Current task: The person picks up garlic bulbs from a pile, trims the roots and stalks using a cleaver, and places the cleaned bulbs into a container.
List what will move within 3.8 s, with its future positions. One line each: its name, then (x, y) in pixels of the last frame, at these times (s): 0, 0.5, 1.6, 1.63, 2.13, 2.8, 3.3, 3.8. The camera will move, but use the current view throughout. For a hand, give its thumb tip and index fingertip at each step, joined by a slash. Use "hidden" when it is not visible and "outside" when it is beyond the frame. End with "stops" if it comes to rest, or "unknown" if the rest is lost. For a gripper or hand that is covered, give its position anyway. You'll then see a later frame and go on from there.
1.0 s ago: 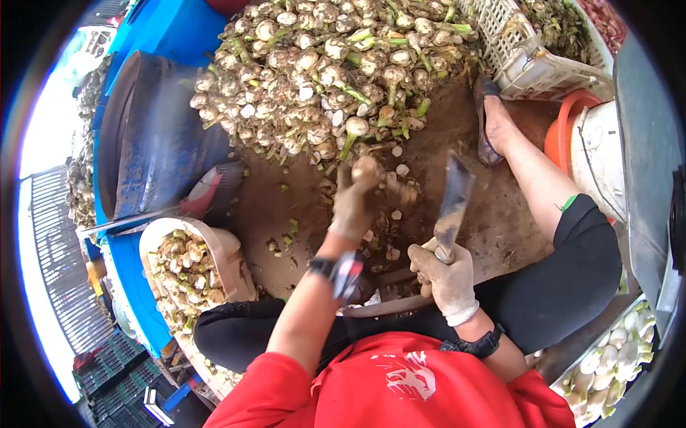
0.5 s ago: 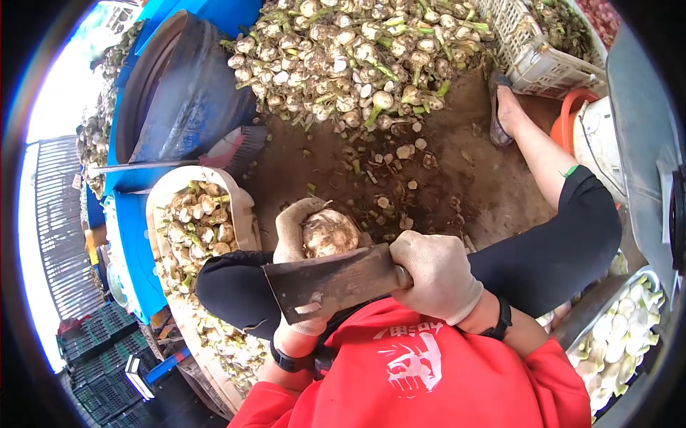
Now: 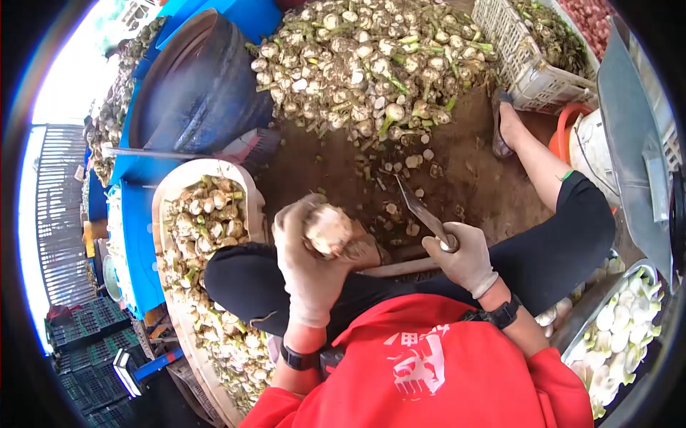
metal cleaver: (424, 215) (410, 228) (440, 172) (432, 172) (380, 245) (436, 258) (426, 189) (445, 158)
dirty garlic bulb: (328, 229) (265, 255) hidden hidden hidden hidden hidden hidden
garlic bulb with long green stalk: (393, 113) (393, 113) (383, 140) (380, 147) (362, 207) (311, 214) (272, 208) hidden
left hand: (361, 232)/(322, 196) (271, 258)/(243, 234) (389, 143)/(381, 118) (389, 154)/(379, 123) (397, 224)/(351, 177) (340, 218)/(322, 191) (263, 205)/(269, 187) (307, 177)/(310, 158)
right hand: (428, 240)/(441, 244) (426, 246)/(441, 249) (429, 203)/(443, 211) (428, 206)/(442, 211) (426, 234)/(429, 231) (410, 234)/(425, 245) (417, 212)/(424, 218) (425, 192)/(436, 203)

